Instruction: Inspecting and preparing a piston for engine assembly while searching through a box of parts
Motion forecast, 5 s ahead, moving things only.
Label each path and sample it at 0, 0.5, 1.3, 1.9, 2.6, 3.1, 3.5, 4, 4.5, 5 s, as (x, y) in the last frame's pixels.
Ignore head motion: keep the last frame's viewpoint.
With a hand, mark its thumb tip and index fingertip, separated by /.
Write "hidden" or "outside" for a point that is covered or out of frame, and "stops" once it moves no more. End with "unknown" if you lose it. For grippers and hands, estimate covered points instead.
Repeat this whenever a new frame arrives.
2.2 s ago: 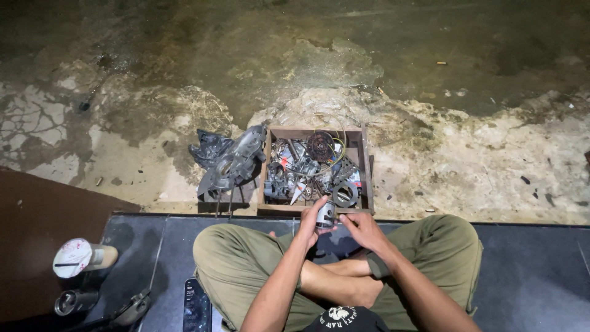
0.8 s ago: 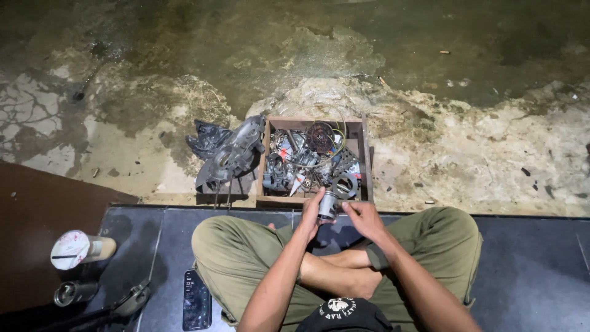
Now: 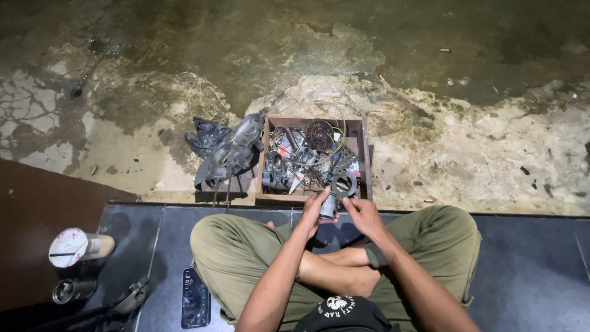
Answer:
right hand: (345, 199)/(353, 216) (345, 202)/(354, 217) (342, 207)/(353, 221) (345, 204)/(355, 219) (341, 206)/(353, 220) (346, 199)/(356, 216) (340, 211)/(353, 225) (344, 203)/(356, 218) (345, 200)/(356, 217) (342, 205)/(353, 218)

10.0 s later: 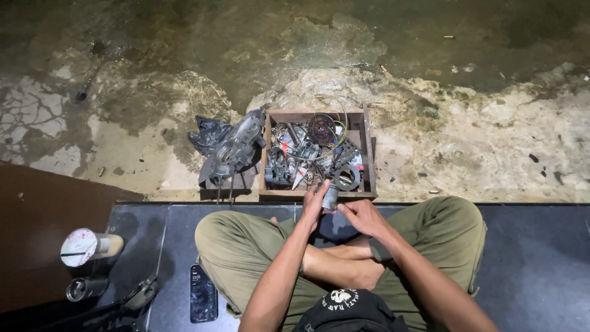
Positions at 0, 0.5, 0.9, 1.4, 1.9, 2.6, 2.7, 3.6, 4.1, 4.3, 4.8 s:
right hand: (340, 206)/(354, 220) (345, 198)/(356, 212) (342, 204)/(357, 218) (341, 202)/(355, 218) (338, 196)/(352, 214) (346, 193)/(357, 210) (343, 199)/(356, 214) (343, 199)/(356, 214) (345, 199)/(356, 214) (347, 192)/(357, 210) (345, 192)/(357, 210)

